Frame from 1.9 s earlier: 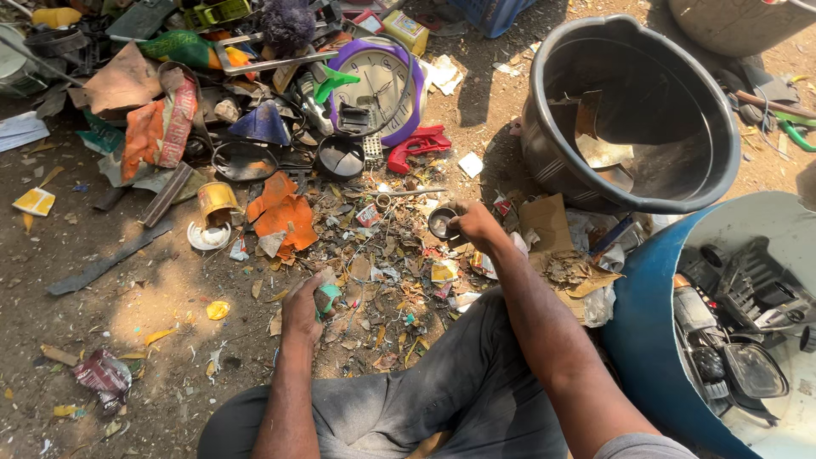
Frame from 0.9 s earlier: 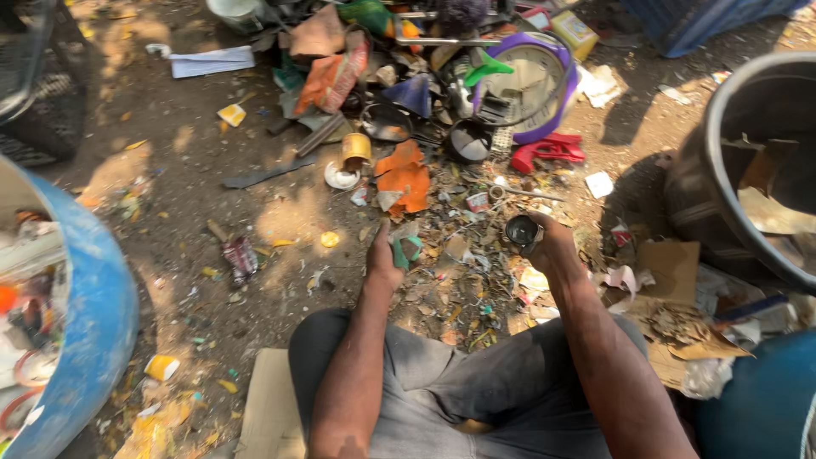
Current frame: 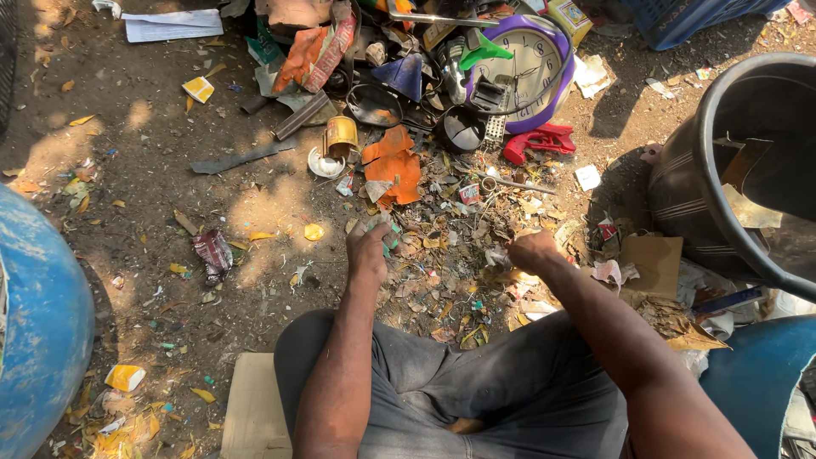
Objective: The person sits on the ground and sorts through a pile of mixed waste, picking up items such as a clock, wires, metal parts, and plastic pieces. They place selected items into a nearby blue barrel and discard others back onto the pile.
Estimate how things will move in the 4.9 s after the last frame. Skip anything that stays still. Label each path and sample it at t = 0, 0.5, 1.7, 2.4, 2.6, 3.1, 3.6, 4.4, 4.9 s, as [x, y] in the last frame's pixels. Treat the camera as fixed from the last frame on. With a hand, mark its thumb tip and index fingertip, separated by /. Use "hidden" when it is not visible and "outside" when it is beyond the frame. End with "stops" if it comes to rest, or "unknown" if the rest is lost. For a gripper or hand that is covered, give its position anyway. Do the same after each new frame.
handful of green and grey plastic scraps: [385, 235] [388, 240] [390, 231] [383, 228] [382, 227] [383, 228] [313, 234] [228, 265] [248, 245]
left hand: [388, 224]/[385, 219] [392, 226]/[389, 221] [395, 222]/[393, 217] [386, 219]/[379, 210] [384, 218]/[378, 210] [384, 218]/[371, 210] [302, 220]/[298, 217] [204, 260]/[200, 258] [203, 253]/[225, 233]
right hand: [520, 264]/[526, 263] [450, 222]/[456, 241] [449, 236]/[455, 250] [424, 241]/[425, 242] [471, 230]/[476, 232] [412, 261]/[415, 258] [395, 240]/[394, 248] [286, 294]/[293, 292] [223, 345]/[216, 324]

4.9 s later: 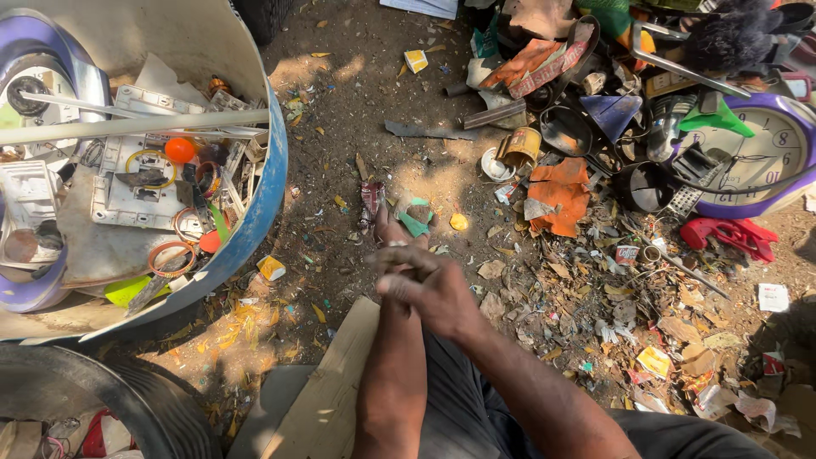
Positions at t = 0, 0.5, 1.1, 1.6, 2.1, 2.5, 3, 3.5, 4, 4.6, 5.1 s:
handful of green and grey plastic scraps: [413, 215] [337, 242] hidden hidden hidden hidden hidden hidden hidden hidden hidden
grey curved strip: hidden hidden hidden hidden hidden hidden hidden hidden hidden [588, 325] [610, 271]
left hand: [378, 206]/[400, 197] [305, 248]/[317, 214] [512, 235]/[520, 237] [527, 259]/[521, 259] [515, 251]/[511, 257] [531, 259]/[523, 262] [536, 266]/[530, 271] [520, 263]/[518, 261] [507, 267]/[502, 240] [510, 261]/[511, 246] [515, 258]/[514, 244]
right hand: [393, 290]/[390, 269] [568, 292]/[562, 284] [602, 313]/[591, 297] [625, 342]/[619, 335] [544, 251]/[550, 233] [556, 339]/[548, 324] [569, 290]/[574, 291] [564, 271]/[569, 270] [546, 265]/[543, 270] [590, 308]/[576, 300] [597, 274]/[605, 252]

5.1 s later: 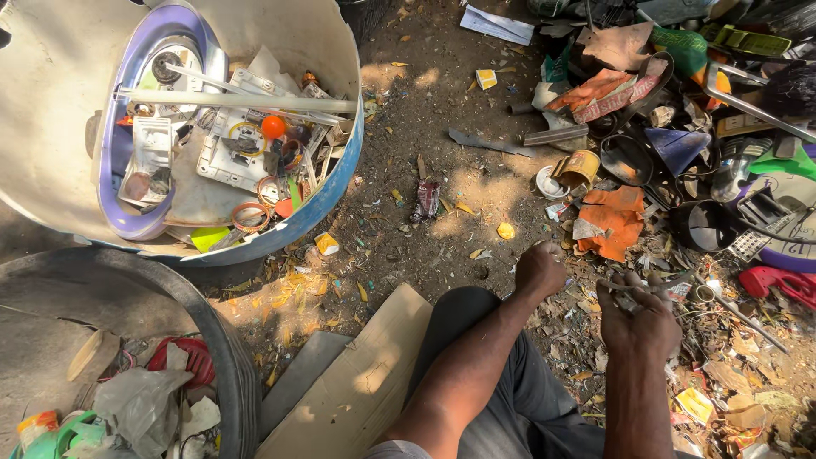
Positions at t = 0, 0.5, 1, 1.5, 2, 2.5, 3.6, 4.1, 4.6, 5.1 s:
grey curved strip: [650, 286] [293, 117] hidden hidden hidden hidden hidden hidden hidden hidden
left hand: [557, 270]/[559, 257] [555, 245]/[572, 256] [515, 231]/[527, 243] [528, 242]/[531, 247] [563, 249]/[565, 256] [564, 256]/[561, 262] [574, 266]/[570, 273] [576, 269]/[570, 275] stops
right hand: [638, 291]/[651, 273] [626, 262]/[629, 247] [500, 318]/[513, 287] [541, 365]/[535, 320] outside [757, 407]/[753, 378] outside outside outside outside

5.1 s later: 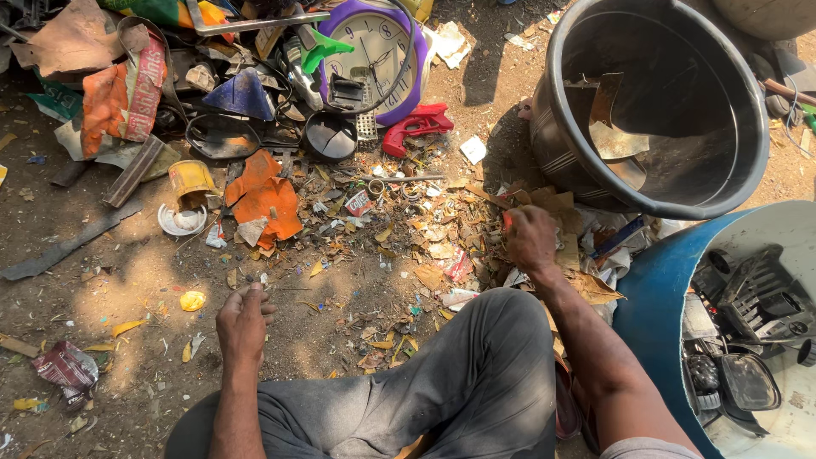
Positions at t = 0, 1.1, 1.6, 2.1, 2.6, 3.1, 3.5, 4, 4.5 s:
long grey cable: [408, 56] [408, 56] [370, 199] [280, 238] [241, 234] [226, 201] [227, 204] [308, 133] [565, 85]
purple wall clock: [367, 61] [367, 61] [367, 61] [360, 133] [366, 163] stops
left hand: [255, 287]/[260, 288] [333, 289]/[345, 293] [333, 287]/[339, 288] [295, 274]/[313, 280] [274, 310]/[288, 309] [257, 307]/[269, 303] [258, 332]/[263, 326] [208, 289]/[229, 301] [220, 285]/[215, 279]
right hand: [513, 225]/[509, 219] [379, 269]/[378, 250] [394, 220]/[398, 224] [368, 359]/[363, 347] [385, 174]/[404, 161] [298, 164]/[290, 135] [282, 167]/[298, 158] [414, 136]/[423, 118] [654, 139]/[672, 109]

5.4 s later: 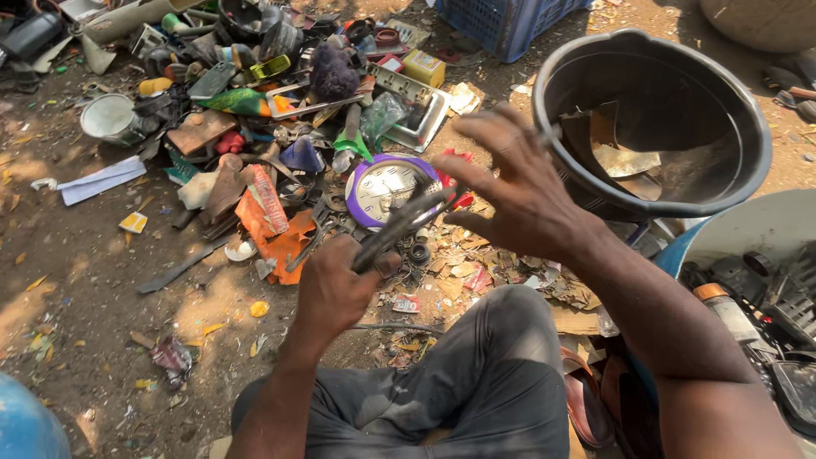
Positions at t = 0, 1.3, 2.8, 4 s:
long grey cable: [402, 227] [293, 245] [689, 118] hidden
left hand: [397, 260]/[358, 272] [293, 257]/[273, 278] unknown
right hand: [456, 223]/[452, 173] [372, 316]/[366, 317] [713, 130]/[701, 130] [379, 292]/[373, 276]

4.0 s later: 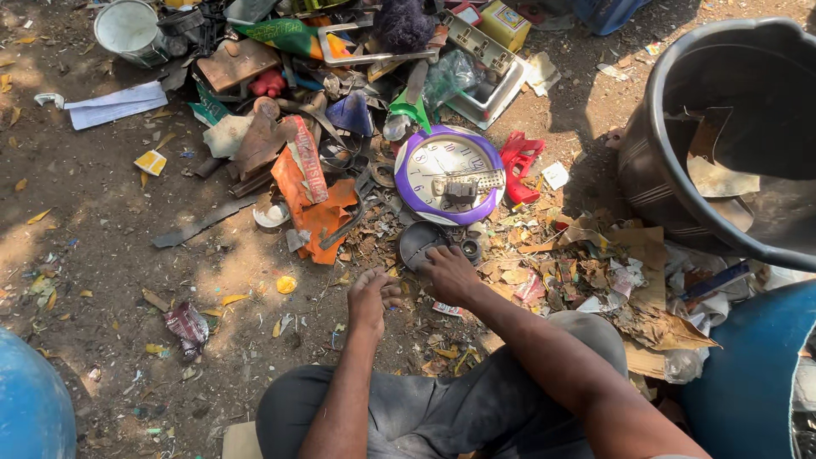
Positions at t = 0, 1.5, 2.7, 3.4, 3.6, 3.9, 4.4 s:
round black bowl: [422, 246] [391, 258] [640, 241] hidden hidden hidden hidden
small black plastic ring: [471, 249] [402, 275] [627, 262] hidden hidden hidden hidden
left hand: [383, 273]/[385, 268] [366, 276]/[378, 255] [392, 271]/[411, 272] [389, 271]/[403, 275] [394, 269]/[412, 278] [392, 274]/[399, 280] [395, 272]/[401, 276]
right hand: [433, 281]/[427, 262] [444, 245]/[449, 228] [654, 284]/[634, 261] [435, 292]/[439, 294] [440, 270]/[442, 270] [477, 226]/[493, 221] [480, 201]/[484, 200]

